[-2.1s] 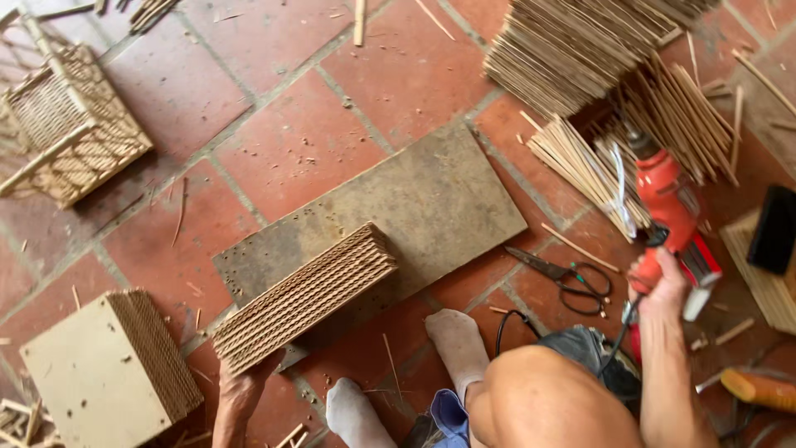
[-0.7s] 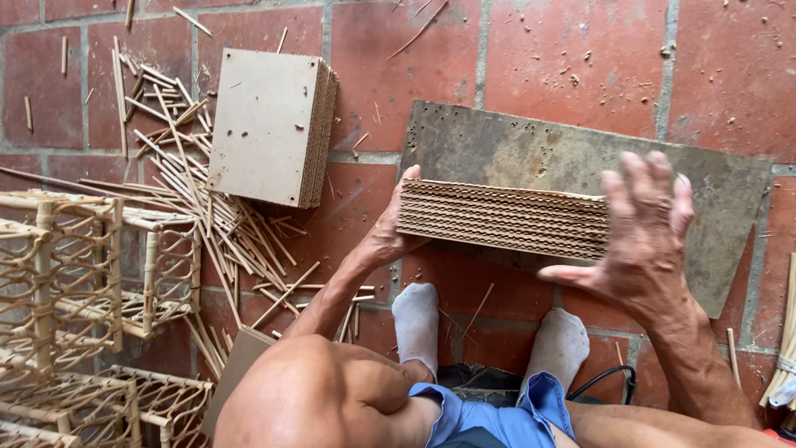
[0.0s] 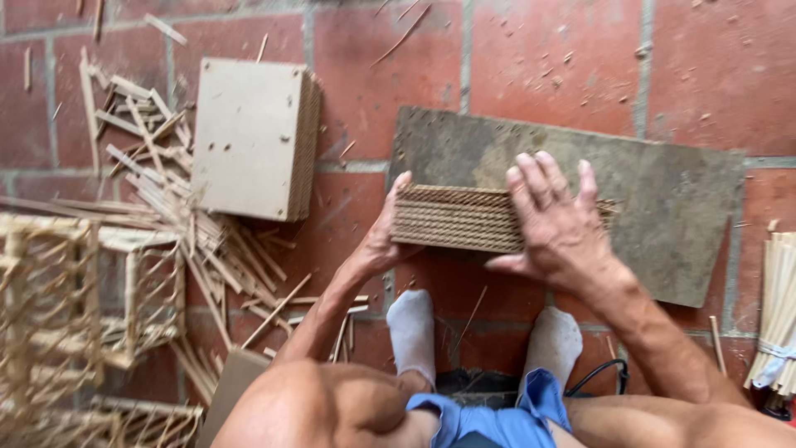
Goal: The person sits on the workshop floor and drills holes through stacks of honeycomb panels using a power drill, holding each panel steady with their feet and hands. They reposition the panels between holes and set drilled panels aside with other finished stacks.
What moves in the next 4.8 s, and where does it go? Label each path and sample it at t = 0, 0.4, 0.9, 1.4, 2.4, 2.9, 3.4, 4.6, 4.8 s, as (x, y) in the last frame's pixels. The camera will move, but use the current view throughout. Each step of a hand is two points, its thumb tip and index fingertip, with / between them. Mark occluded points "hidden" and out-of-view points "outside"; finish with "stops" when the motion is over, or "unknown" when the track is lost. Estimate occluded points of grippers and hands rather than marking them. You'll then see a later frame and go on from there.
thick stack of honeycomb panels: (498, 220) (502, 227) (544, 219) (582, 224) (565, 237) (569, 233) (531, 188) (521, 205) (521, 205)
left hand: (402, 195)/(425, 203) (418, 243)/(400, 186) (416, 225)/(402, 199) (482, 245)/(453, 183) (472, 236)/(465, 192) (469, 236)/(472, 190) (445, 186)/(449, 175) (451, 196)/(449, 193) (453, 196)/(453, 197)
right hand: (489, 272)/(514, 175) (490, 235)/(487, 181) (533, 219)/(517, 180) (569, 241)/(564, 186) (642, 275)/(690, 211) (634, 247)/(643, 216) (604, 204)/(596, 194) (595, 214)/(589, 208) (598, 215)/(590, 208)

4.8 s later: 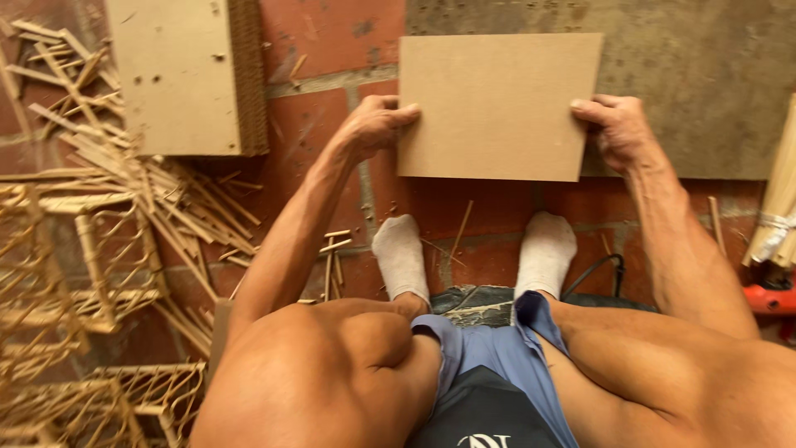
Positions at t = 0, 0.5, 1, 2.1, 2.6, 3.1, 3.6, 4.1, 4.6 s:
thick stack of honeycomb panels: (495, 107) (490, 109) (488, 114) (474, 131) (481, 125) (492, 114) stops
left hand: (418, 106)/(421, 109) (415, 109)/(417, 111) (417, 114)/(420, 118) (403, 124)/(369, 96) (408, 120)/(371, 86) (418, 60)/outside outside (430, 13)/outside (412, 9)/outside
right hand: (579, 104)/(571, 100) (573, 106)/(570, 104) (564, 113)/(579, 124) outside unknown

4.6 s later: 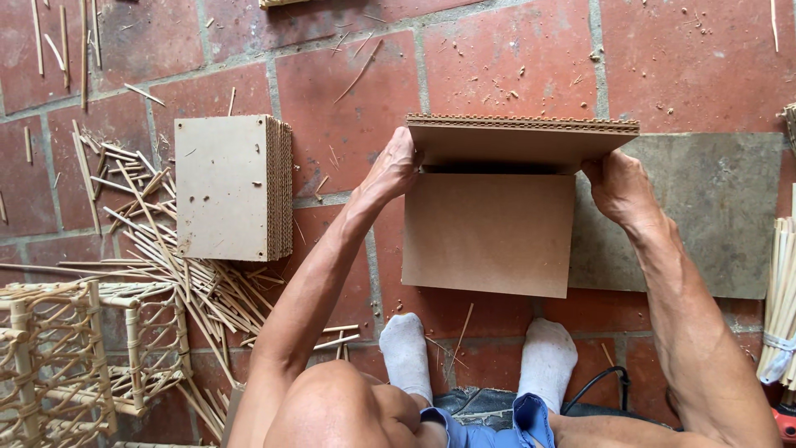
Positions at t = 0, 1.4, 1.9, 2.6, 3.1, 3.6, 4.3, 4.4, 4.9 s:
thin stack of honeycomb panels: (519, 139) (486, 230) (487, 226) (498, 216) (501, 218) (499, 226) (485, 235) (485, 235) (468, 244)
left hand: (416, 151)/(424, 135) (404, 244)/(408, 233) (405, 239)/(405, 238) (411, 225)/(403, 227) (412, 226)/(406, 232) (413, 233)/(406, 230) (407, 240)/(403, 239) (407, 241)/(402, 239) (400, 251)/(395, 255)
right hand: (584, 163)/(588, 153) (571, 250)/(570, 250) (569, 247)/(570, 243) (573, 239)/(575, 238) (565, 242)/(574, 241) (565, 244)/(577, 242) (556, 254)/(571, 254) (556, 253)/(570, 252) outside

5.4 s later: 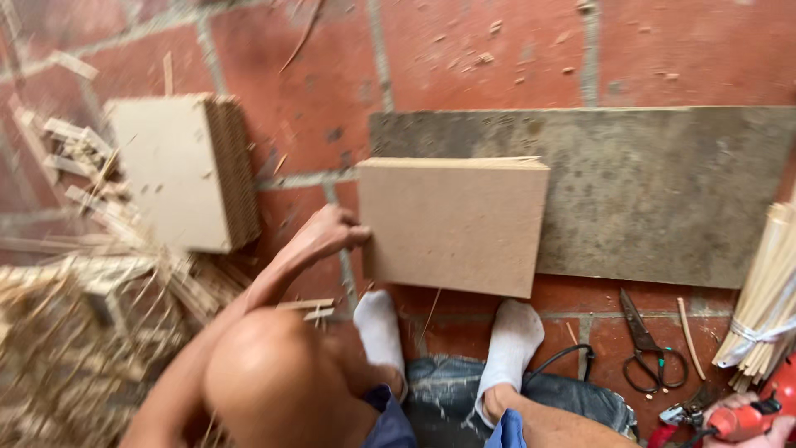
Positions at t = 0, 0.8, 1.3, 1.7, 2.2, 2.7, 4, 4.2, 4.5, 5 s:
red power drill: (765, 404) outside (432, 380) (428, 299) (429, 284) stops
thin stack of honeycomb panels: (453, 228) (444, 198) stops
left hand: (367, 234)/(359, 238) (407, 434)/(519, 424) (254, 360)/(306, 351) (255, 319)/(284, 281) (266, 304)/(294, 280) (280, 301)/(304, 283) (269, 306)/(295, 284) stops
right hand: (768, 384)/(749, 368) outside outside/(158, 441) (344, 344)/(295, 284) (381, 341)/(327, 279) (374, 363)/(326, 278) (375, 340)/(325, 282) (376, 339)/(325, 279) (376, 347)/(322, 281) (382, 339)/(328, 278)

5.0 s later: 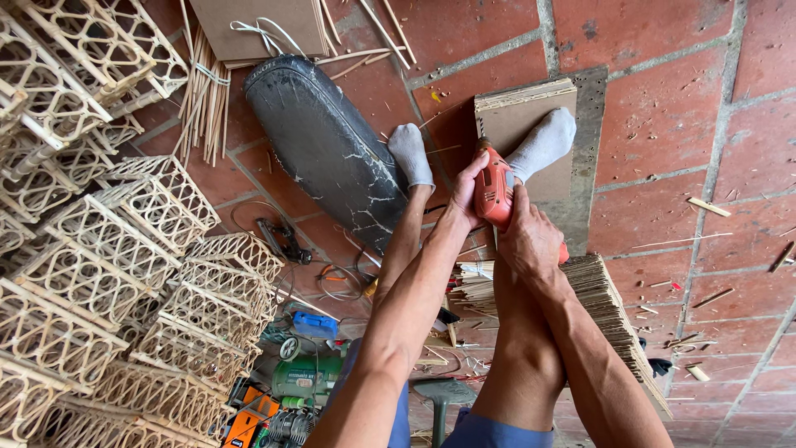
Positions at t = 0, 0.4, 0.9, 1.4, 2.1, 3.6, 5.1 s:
red power drill: (494, 189) (491, 189) (490, 186) (489, 185) (492, 180) (492, 170) (492, 163)
left hand: (486, 143)/(509, 159) (485, 142)/(509, 160) (485, 140)/(507, 156) (483, 139)/(504, 153) (485, 132)/(509, 149) (482, 123)/(506, 139) (479, 116)/(504, 131)
right hand: (507, 228)/(521, 181) (499, 232)/(520, 178) (488, 224)/(517, 180) (488, 223)/(514, 180) (495, 218)/(517, 178) (506, 201)/(515, 171) (506, 194)/(514, 160)

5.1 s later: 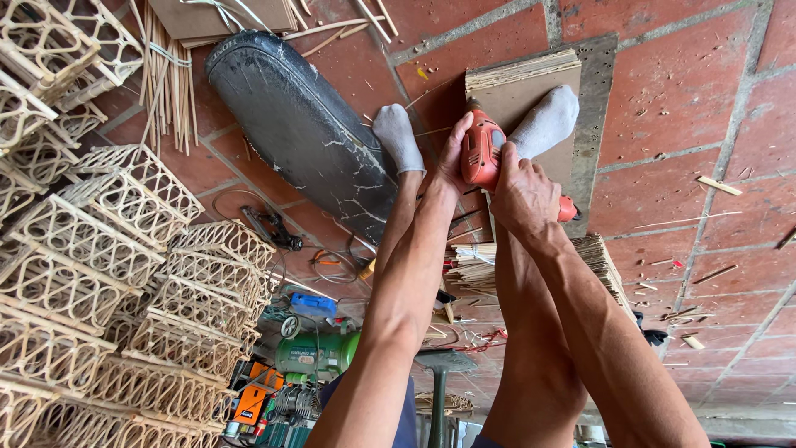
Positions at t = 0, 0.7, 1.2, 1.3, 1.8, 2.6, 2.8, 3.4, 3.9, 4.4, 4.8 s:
red power drill: (484, 152) (483, 148) (483, 145) (483, 144) (485, 154) (591, 188) (585, 186) (574, 177) (577, 172) stops
left hand: (468, 99)/(497, 114) (464, 97)/(503, 113) (461, 95)/(502, 107) (459, 95)/(498, 103) (460, 108)/(499, 116) (592, 154)/(593, 160) (594, 154)/(582, 132) (583, 141)/(583, 145) (584, 136)/(583, 141) (586, 137)/(576, 122) (581, 129)/(574, 129)
right hand: (499, 186)/(509, 148) (502, 185)/(509, 140) (501, 182)/(509, 130) (499, 179)/(510, 130) (504, 188)/(511, 145) (564, 223)/(608, 211) (558, 221)/(598, 206) (547, 214)/(588, 197) (550, 209)/(590, 195) (556, 209)/(594, 193) (555, 203)/(592, 189)

